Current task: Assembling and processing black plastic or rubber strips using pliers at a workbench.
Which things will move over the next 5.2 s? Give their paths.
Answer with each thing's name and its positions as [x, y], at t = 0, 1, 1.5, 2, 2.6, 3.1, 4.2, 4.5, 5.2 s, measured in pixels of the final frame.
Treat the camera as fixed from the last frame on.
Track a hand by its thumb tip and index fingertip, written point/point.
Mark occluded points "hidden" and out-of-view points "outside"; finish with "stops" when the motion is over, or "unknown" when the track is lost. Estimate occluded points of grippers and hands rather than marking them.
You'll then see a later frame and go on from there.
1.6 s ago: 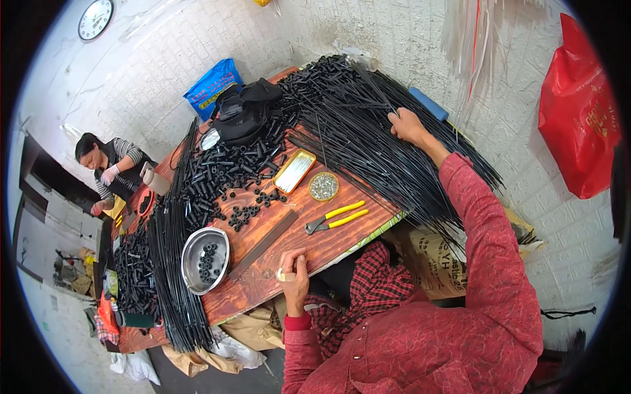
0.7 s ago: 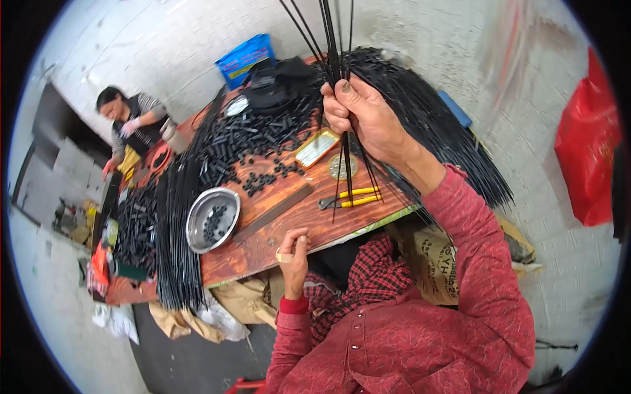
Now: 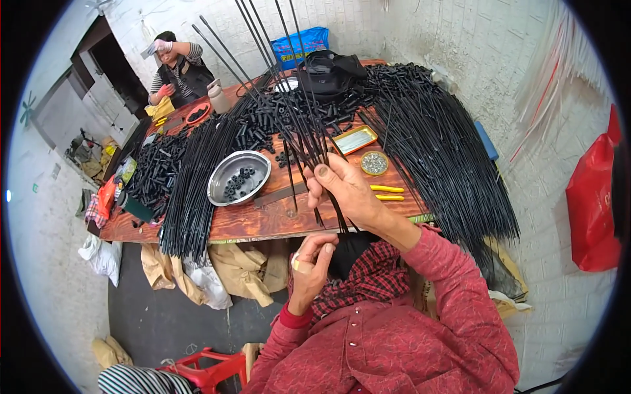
bundle of thin black ribs: [301, 138] [336, 245] [332, 252] [328, 248] [326, 244] [327, 249] [338, 234] [336, 231] [317, 246]
left hand: [330, 245]/[333, 237] [371, 301]/[377, 292] [363, 298]/[373, 290] [362, 286]/[371, 286] [360, 291]/[370, 289] [358, 292]/[364, 282] [369, 282]/[377, 278] [365, 274]/[374, 271] [356, 284]/[364, 282]
right hand: [318, 165]/[304, 174] [338, 248]/[330, 254] [334, 249]/[325, 255] [338, 250]/[339, 258] [337, 251]/[342, 255] [428, 166]/[435, 162] [443, 122]/[449, 116] [442, 118]/[448, 114] [433, 132]/[440, 135]

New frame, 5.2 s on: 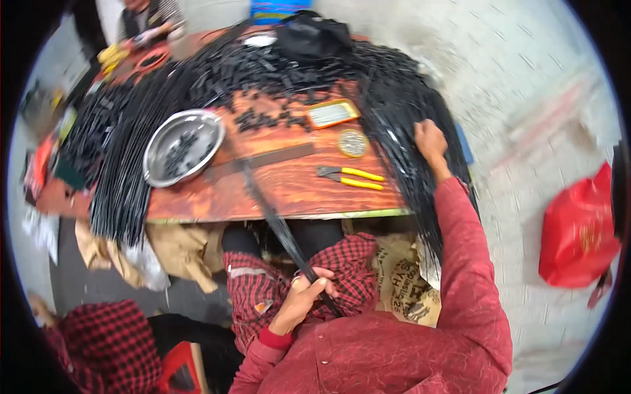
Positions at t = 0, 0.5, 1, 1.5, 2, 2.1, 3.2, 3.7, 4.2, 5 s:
bundle of thin black ribs: [281, 231] [296, 231] [294, 226] [294, 225] [303, 221] [304, 219] [305, 224] [314, 231] [294, 226] [274, 243]
left hand: [327, 279]/[334, 277] [333, 274]/[340, 270] [330, 274]/[339, 271] [334, 270]/[344, 274] [209, 336]/[217, 321] [212, 339]/[217, 327] [286, 339]/[287, 337] [268, 362]/[268, 362] [203, 339]/[202, 338] [254, 241]/[251, 217]
right hand: [418, 124]/[423, 129] [423, 129]/[429, 127] [364, 143]/[367, 143] [296, 234]/[294, 241] [305, 216]/[303, 227] [306, 216]/[304, 227] [319, 244]/[320, 257] [326, 255]/[327, 269] [301, 243]/[297, 254] [267, 234]/[255, 246]

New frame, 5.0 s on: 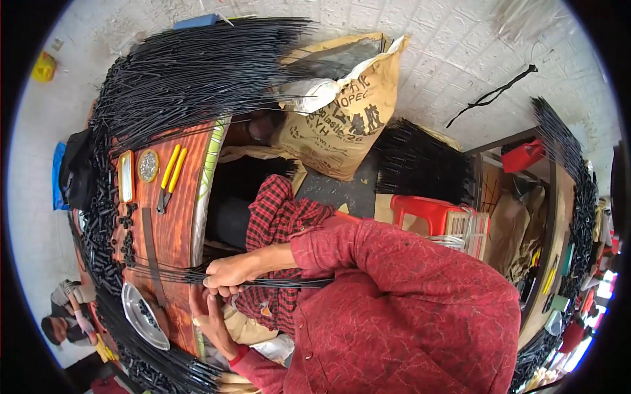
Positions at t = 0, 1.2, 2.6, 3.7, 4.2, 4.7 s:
bundle of thin black ribs: [217, 278] [218, 272] [219, 260] [207, 258] [212, 270] [202, 282]
left hand: [210, 297]/[196, 287] [214, 265]/[213, 254] [222, 263]/[217, 254] [152, 265]/[146, 263] [158, 275]/[152, 271] [202, 278]/[181, 260]
right hand: [206, 285]/[216, 295] [217, 270]/[227, 284] [226, 268]/[230, 275] [219, 262]/[225, 268] [214, 272]/[219, 278] [211, 289]/[218, 294]

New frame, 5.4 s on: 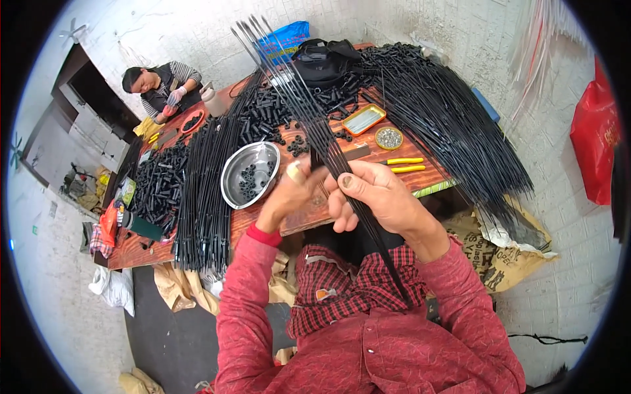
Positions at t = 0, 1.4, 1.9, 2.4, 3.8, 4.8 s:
bundle of thin black ribs: [335, 163] [307, 201] [286, 207] [305, 209] [316, 214] [321, 205]
left hand: [325, 169]/[334, 163] [316, 160]/[326, 159] [300, 138]/[305, 125] [316, 154]/[325, 146] [344, 230]/[347, 193] [344, 230]/[346, 193]
right hand: [342, 176]/[330, 187] [321, 215]/[317, 221] [315, 219]/[309, 215] [336, 227]/[329, 225] [334, 235]/[330, 238] [322, 216]/[317, 203]

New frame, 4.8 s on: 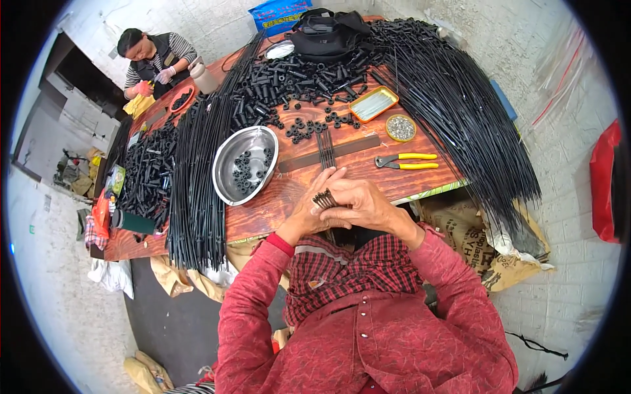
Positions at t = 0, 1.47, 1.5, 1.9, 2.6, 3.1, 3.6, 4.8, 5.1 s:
bundle of thin black ribs: [325, 202] [328, 203] [328, 200] [327, 199] [331, 187] [334, 187] [323, 184] [330, 195] [331, 194]
pair of thin black ribs: hidden hidden hidden [449, 89] [467, 56] hidden hidden [384, 163] [357, 166]
left hand: [348, 226]/[353, 188] [322, 194]/[328, 184] [321, 194]/[327, 184] [320, 194]/[325, 184] [332, 184]/[337, 174] [349, 187]/[347, 174] [328, 182]/[332, 172] stops
right hand: [328, 219]/[323, 203] [448, 107]/[452, 106] [442, 108]/[448, 107] [446, 86]/[449, 86] [473, 75]/[465, 75] [482, 166]/[477, 177] [466, 201]/[460, 189] [380, 176]/[369, 174] [359, 197]/[355, 194]

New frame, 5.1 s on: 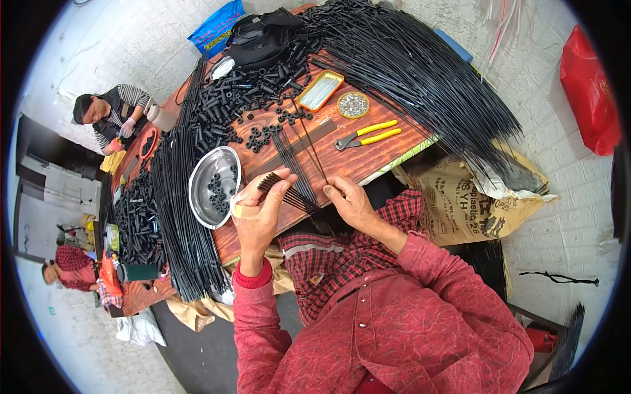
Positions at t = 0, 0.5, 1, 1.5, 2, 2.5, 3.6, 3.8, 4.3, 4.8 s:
bundle of thin black ribs: [291, 194] [291, 194] [295, 196] [293, 195] [298, 197] [293, 199] [300, 180] [311, 177] [319, 168] [300, 185]
pair of thin black ribs: [315, 158] [291, 168] [315, 172] [309, 173] hidden hidden hidden hidden hidden hidden
left hand: [283, 183]/[284, 171] [282, 182]/[283, 171] [285, 183]/[286, 173] [287, 185]/[287, 173] [293, 189]/[293, 173] [281, 193]/[281, 184] [310, 195]/[302, 186] [317, 190]/[315, 185] [332, 168]/[331, 167] [343, 163]/[339, 164]
right hand: [326, 187]/[322, 185] [314, 198]/[310, 189] [323, 204]/[320, 195] [322, 203]/[321, 198] [322, 205]/[321, 200] [306, 211]/[305, 199] [370, 181]/[349, 183] [391, 161]/[372, 161] [396, 166]/[386, 166] unknown

